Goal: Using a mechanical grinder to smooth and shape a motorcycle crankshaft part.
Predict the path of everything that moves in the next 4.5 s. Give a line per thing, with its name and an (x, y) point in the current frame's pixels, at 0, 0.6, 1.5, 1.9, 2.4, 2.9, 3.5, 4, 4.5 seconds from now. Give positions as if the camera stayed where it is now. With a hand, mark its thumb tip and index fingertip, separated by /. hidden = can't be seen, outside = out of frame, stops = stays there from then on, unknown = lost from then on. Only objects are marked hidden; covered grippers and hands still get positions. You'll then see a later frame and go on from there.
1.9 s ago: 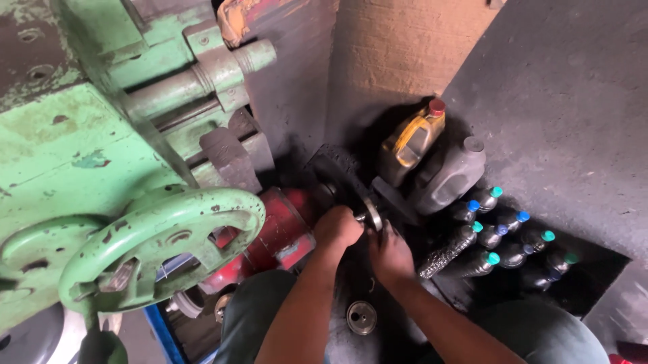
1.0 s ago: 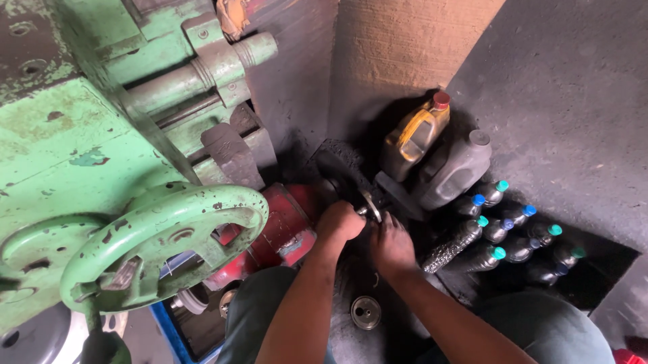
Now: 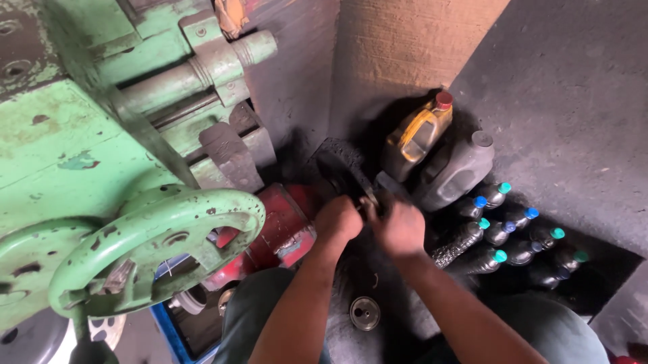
right hand: (366, 201)/(382, 192) (360, 199)/(377, 195) (367, 209)/(381, 204) (370, 221)/(388, 208) (375, 218)/(391, 202) (374, 208)/(390, 202) (373, 217)/(390, 205) (371, 208)/(390, 198) (367, 199)/(384, 193)

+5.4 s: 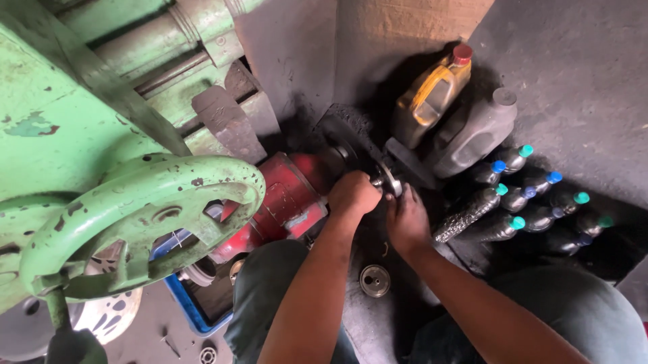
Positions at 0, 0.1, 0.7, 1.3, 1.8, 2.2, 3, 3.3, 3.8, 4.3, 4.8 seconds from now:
left hand: (379, 191)/(368, 187) (378, 190)/(367, 186) (388, 202)/(374, 212) (363, 194)/(383, 187) (371, 193)/(386, 194) (379, 198)/(393, 201) (372, 194)/(388, 190) (375, 193)/(391, 186) (377, 197)/(389, 191) (381, 196)/(394, 192) (375, 192)/(393, 190)
right hand: (389, 196)/(404, 182) (388, 191)/(402, 179) (396, 198)/(394, 196) (390, 204)/(388, 205) (382, 198)/(383, 197) (393, 201)/(393, 197) (380, 192)/(383, 187) (393, 197)/(392, 190) (381, 191)/(384, 189) (393, 197)/(394, 197) (386, 191)/(393, 193)

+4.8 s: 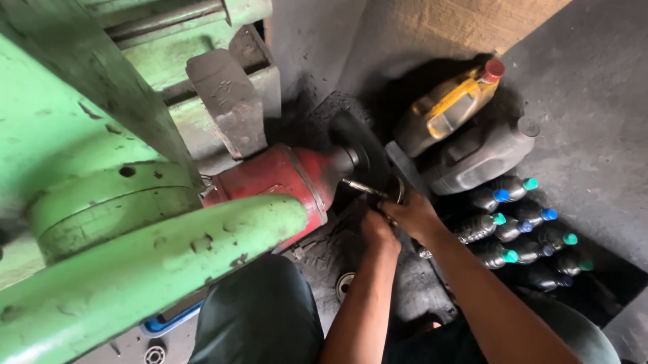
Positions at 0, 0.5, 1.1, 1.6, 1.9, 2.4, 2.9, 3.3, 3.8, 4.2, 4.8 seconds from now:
steel crankshaft half (disc with shaft): (388, 193) (390, 199) (401, 204) (383, 203) (392, 198) (390, 200) (391, 198) (399, 202) (399, 205) (397, 210) (389, 203)
left hand: (364, 200)/(384, 202) (376, 211)/(386, 206) (380, 206)/(397, 204) (365, 211)/(376, 202) (378, 209)/(388, 206) (371, 207)/(388, 206) (375, 207)/(390, 203) (382, 213)/(394, 207) (378, 213)/(388, 203) (376, 216)/(381, 206) (368, 210)/(381, 205)
right hand: (384, 208)/(390, 210) (386, 216)/(386, 210) (406, 220)/(407, 206) (378, 218)/(380, 212) (388, 210)/(395, 207) (384, 216)/(385, 214) (389, 213)/(394, 208) (396, 221)/(396, 213) (405, 219)/(406, 216) (402, 224)/(398, 213) (385, 215)/(386, 214)

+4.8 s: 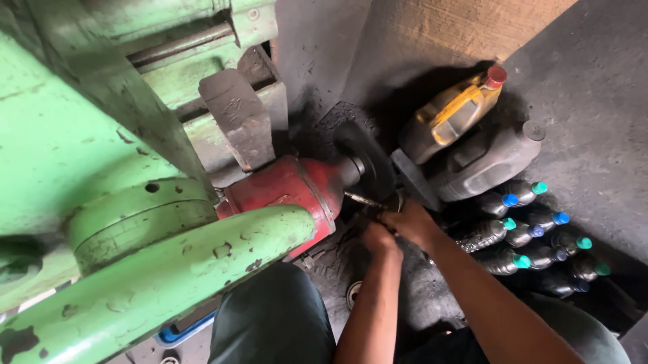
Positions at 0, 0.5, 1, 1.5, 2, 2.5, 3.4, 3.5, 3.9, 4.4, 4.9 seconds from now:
steel crankshaft half (disc with shaft): (387, 204) (395, 202) (392, 199) (387, 202) (392, 196) (392, 202) (398, 208) (387, 212) (391, 205) (392, 210) (402, 213)
left hand: (366, 212)/(379, 206) (373, 214)/(379, 206) (373, 211)/(386, 206) (362, 212)/(376, 204) (376, 209)/(389, 211) (378, 214)/(389, 208) (379, 218)/(397, 213) (370, 223)/(385, 213) (369, 223)/(381, 210) (377, 219)/(392, 215) (380, 221)/(392, 216)
right hand: (383, 217)/(384, 215) (395, 220)/(396, 213) (386, 214)/(387, 211) (384, 219)/(383, 211) (387, 211)/(390, 214) (386, 221)/(384, 212) (397, 228)/(398, 226) (386, 232)/(385, 224) (388, 222)/(395, 219) (387, 228)/(389, 224) (405, 230)/(403, 217)

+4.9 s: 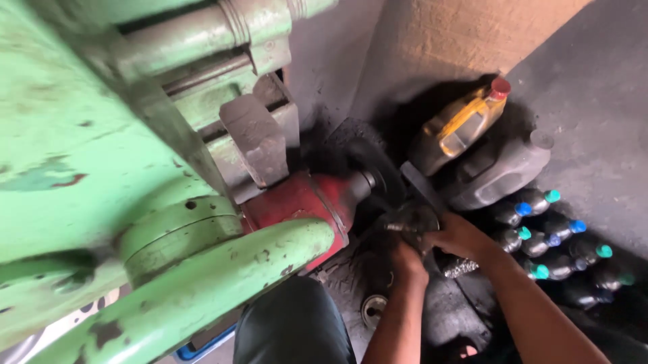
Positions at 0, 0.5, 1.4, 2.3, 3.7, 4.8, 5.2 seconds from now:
steel crankshaft half (disc with shaft): (416, 222) (406, 219) (459, 202) (409, 224) (398, 242) (401, 243) (403, 241)
left hand: (394, 231)/(406, 225) (384, 227)/(397, 221) (414, 203)/(425, 206) (375, 234)/(372, 232) (367, 220)/(366, 218) (366, 226)/(364, 227) (371, 234)/(368, 236)
right hand: (420, 239)/(417, 226) (411, 237)/(408, 228) (468, 227)/(459, 195) (417, 241)/(420, 240) (399, 242)/(399, 252) (406, 246)/(413, 252) (409, 245)/(415, 251)

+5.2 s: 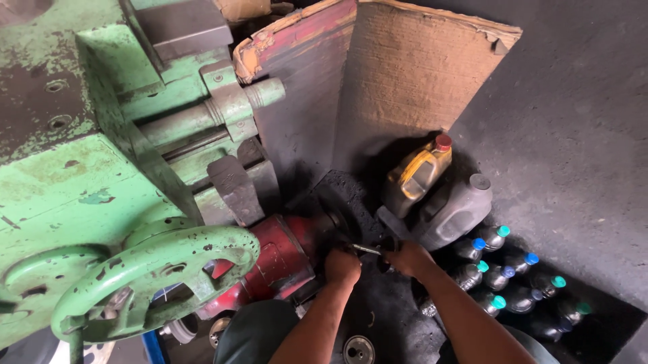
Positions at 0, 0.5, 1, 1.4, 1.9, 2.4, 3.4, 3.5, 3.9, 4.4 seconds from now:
steel crankshaft half (disc with shaft): (381, 253) (385, 241) (378, 236) (381, 233) (392, 225) (373, 215) (380, 210) (375, 209) (365, 201) (374, 193)
left hand: (355, 249)/(354, 252) (361, 260)/(352, 257) (357, 249)/(352, 256) (349, 242)/(356, 246) (362, 241)/(370, 249) (343, 234)/(351, 237) (351, 228)/(355, 231) (344, 223)/(348, 226) (334, 216)/(341, 219) (340, 210)/(342, 212)
right hand: (383, 255)/(391, 261) (387, 251)/(398, 236) (379, 248)/(386, 226) (380, 245)/(387, 228) (396, 235)/(405, 218) (378, 232)/(385, 220) (384, 220)/(396, 214) (378, 220)/(390, 215) (371, 215)/(381, 198) (378, 204)/(388, 196)

